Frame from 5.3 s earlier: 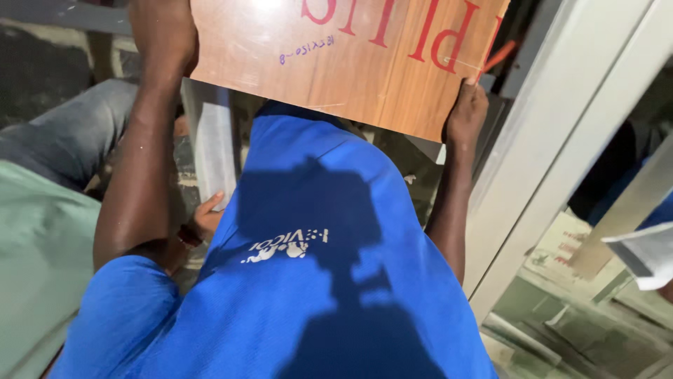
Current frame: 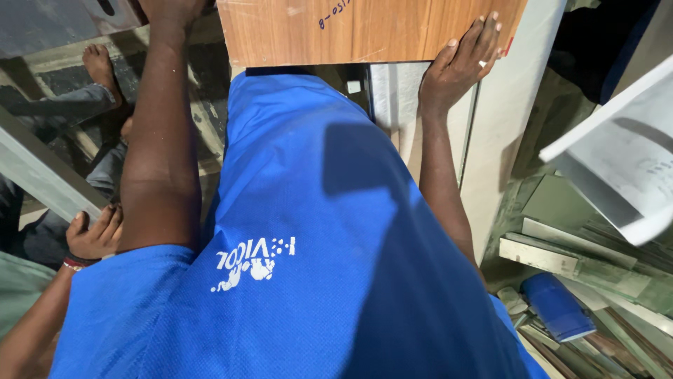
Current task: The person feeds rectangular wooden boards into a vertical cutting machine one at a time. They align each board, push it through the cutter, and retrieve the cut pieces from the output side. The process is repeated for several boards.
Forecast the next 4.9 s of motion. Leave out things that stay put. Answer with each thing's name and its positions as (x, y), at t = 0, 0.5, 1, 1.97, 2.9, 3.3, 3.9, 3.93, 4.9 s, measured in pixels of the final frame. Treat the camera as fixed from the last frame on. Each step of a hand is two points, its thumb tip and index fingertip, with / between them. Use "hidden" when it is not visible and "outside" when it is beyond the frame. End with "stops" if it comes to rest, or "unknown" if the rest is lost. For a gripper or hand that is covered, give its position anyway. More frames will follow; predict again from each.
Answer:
wood-grain board with red PLUS print: (368, 29) (365, 21) (361, 20) outside outside outside outside outside outside
right hand: (456, 42)/(481, 16) (451, 43)/(476, 16) (450, 37)/(475, 10) (456, 30)/(485, 7) outside outside outside outside (392, 88)/(385, 71)

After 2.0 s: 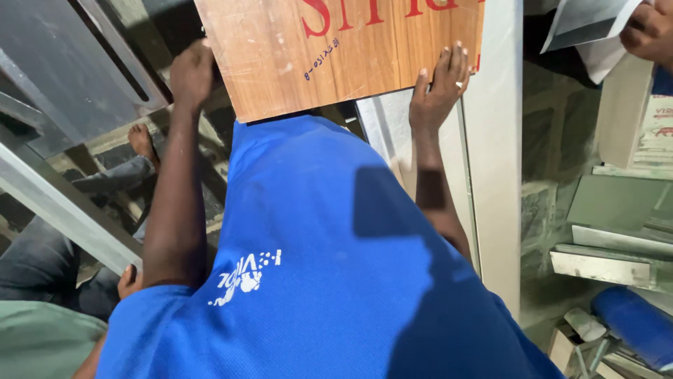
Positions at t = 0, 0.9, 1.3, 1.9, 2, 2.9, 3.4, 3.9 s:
wood-grain board with red PLUS print: (342, 47) outside outside outside outside (346, 32) stops
left hand: (207, 45)/(211, 49) (249, 21)/(248, 33) (259, 24)/(261, 43) (258, 57)/(261, 74) (259, 55)/(262, 77) (297, 85)/(295, 61) (340, 82)/(345, 25) (344, 131)/(337, 132)
right hand: (423, 73)/(443, 49) (491, 18)/outside outside outside outside (369, 131)/(361, 119) (352, 145)/(343, 131) (342, 137)/(352, 120)

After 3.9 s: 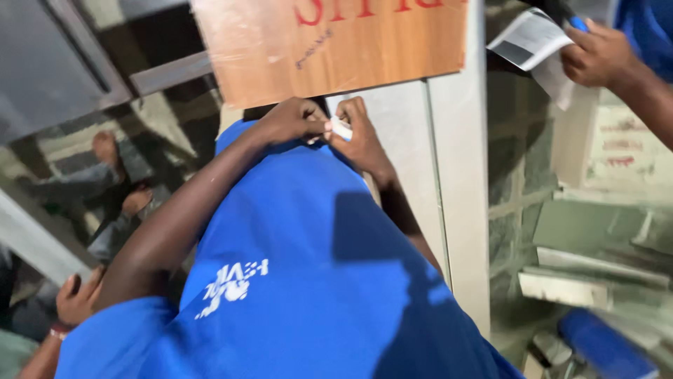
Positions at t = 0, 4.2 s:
blue tape measure: (340, 128) (279, 129)
right hand: (327, 132)/(337, 117) (278, 109)/(276, 122)

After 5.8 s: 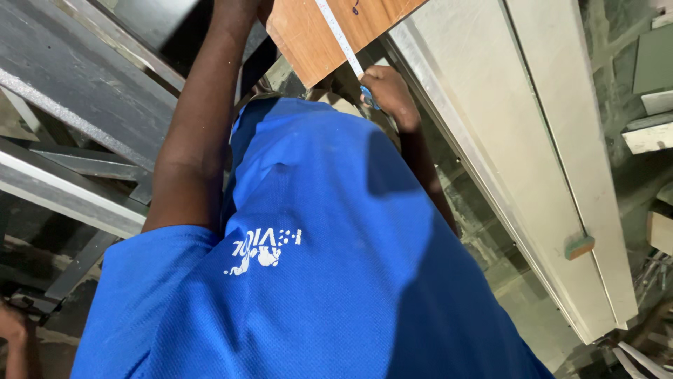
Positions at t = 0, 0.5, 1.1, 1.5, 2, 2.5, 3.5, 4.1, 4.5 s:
wood-grain board with red PLUS print: (334, 23) (334, 23) (334, 23) (334, 23) (334, 23) outside outside outside outside
blue tape measure: (369, 97) (385, 111) (478, 107) (574, 92) (608, 96) (620, 40) hidden hidden outside
right hand: (361, 74)/(365, 89) (374, 82)/(371, 91) (441, 79)/(429, 79) (523, 72)/(515, 70) (546, 76)/(546, 74) (542, 47)/(542, 49) outside outside outside

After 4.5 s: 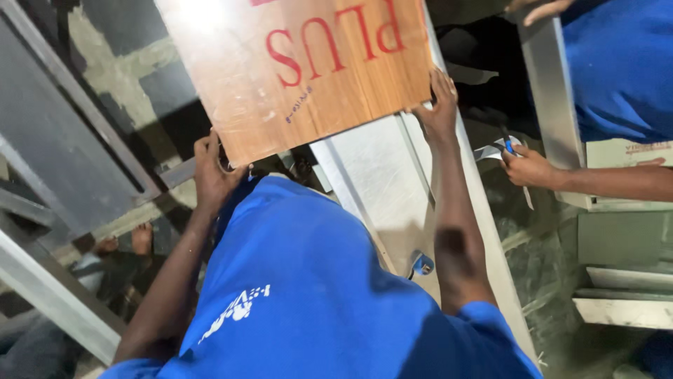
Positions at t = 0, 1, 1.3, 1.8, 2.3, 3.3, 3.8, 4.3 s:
wood-grain board with red PLUS print: (294, 47) (298, 34) (298, 33) (291, 15) (287, 20) (282, 47) (292, 57) (291, 57)
metal sliding saw table: (415, 184) (415, 184) (415, 184) (410, 175) (407, 170) (382, 119) (373, 117) (376, 122)
left hand: (249, 166)/(212, 127) (259, 153)/(225, 118) (261, 153)/(226, 116) (252, 149)/(246, 145) (251, 149)/(248, 145) (249, 116)/(237, 121) (253, 108)/(236, 119) (261, 115)/(244, 123)
right hand: (408, 112)/(431, 73) (407, 87)/(444, 60) (407, 84)/(446, 58) (318, 96)/(324, 91) (304, 81)/(313, 69) (290, 39)/(295, 14) unknown

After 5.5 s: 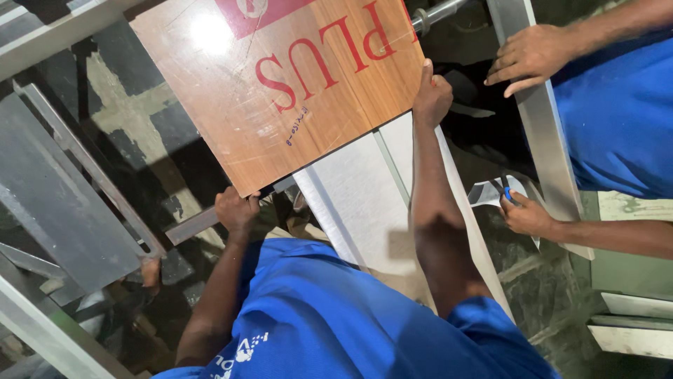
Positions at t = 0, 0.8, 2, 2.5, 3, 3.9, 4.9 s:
wood-grain board with red PLUS print: (279, 68) (285, 73) (241, 61) hidden hidden (197, 53) (230, 45)
metal sliding saw table: (394, 200) (404, 206) (357, 117) (359, 83) (357, 75) (351, 95) (392, 216)
left hand: (259, 188)/(251, 188) (261, 191)/(253, 191) (219, 127)/(209, 138) (156, 125)/(156, 150) (149, 125)/(153, 146) (145, 127)/(151, 146) (206, 159)/(197, 167)
right hand: (429, 60)/(429, 95) (316, 121)/(327, 114) (262, 35)/(269, 28) unknown

